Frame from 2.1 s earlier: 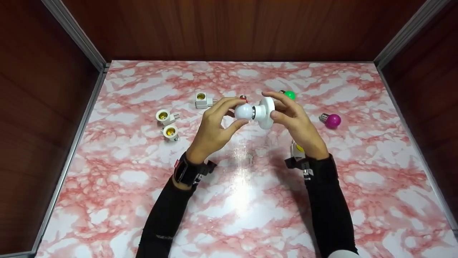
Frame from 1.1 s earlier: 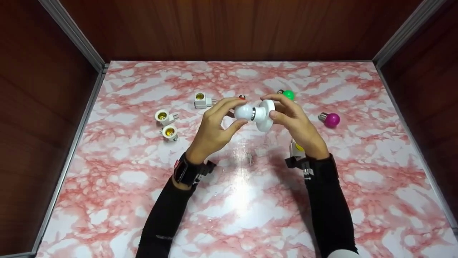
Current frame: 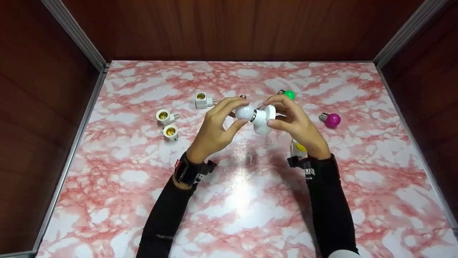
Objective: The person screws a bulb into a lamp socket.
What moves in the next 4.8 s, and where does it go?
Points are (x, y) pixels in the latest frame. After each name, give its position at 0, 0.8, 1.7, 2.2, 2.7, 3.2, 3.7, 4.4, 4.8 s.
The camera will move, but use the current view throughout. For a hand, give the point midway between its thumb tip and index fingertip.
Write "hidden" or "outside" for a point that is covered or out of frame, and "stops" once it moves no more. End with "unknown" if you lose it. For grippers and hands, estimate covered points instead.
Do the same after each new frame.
white light bulb: (245, 113) (251, 118) (259, 126) (261, 138) (266, 143) stops
white lamp socket with wide round base: (263, 119) (258, 133) (261, 141) (260, 150) stops
white plug-in lamp socket with round rim: (171, 132) (171, 132) (171, 132) (171, 132) hidden hidden hidden hidden (181, 129)
left hand: (252, 108) (258, 114) (244, 107) (227, 109) (200, 119) (181, 127) stops
right hand: (269, 111) (268, 132) (268, 143) (268, 147) (269, 140) (270, 133) (316, 106) (330, 111) (332, 115)

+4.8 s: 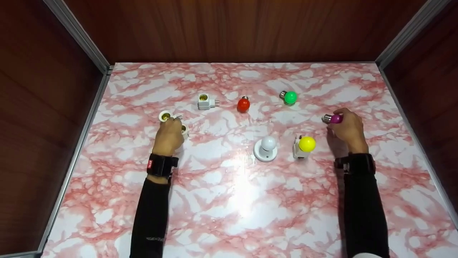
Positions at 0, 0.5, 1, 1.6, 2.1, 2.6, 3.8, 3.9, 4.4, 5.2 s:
purple light bulb: (334, 119) (334, 119) (332, 113) (333, 102) (327, 93) (306, 93) (266, 111) stops
white plug-in lamp socket with round rim: (184, 130) (187, 129) (194, 127) (208, 115) (216, 110) (231, 104) (242, 109) stops
left hand: (182, 129) (188, 130) (199, 129) (210, 117) (221, 110) (237, 103) (247, 108) stops
right hand: (335, 116) (335, 116) (332, 109) (334, 98) (329, 88) (307, 91) (269, 110) stops

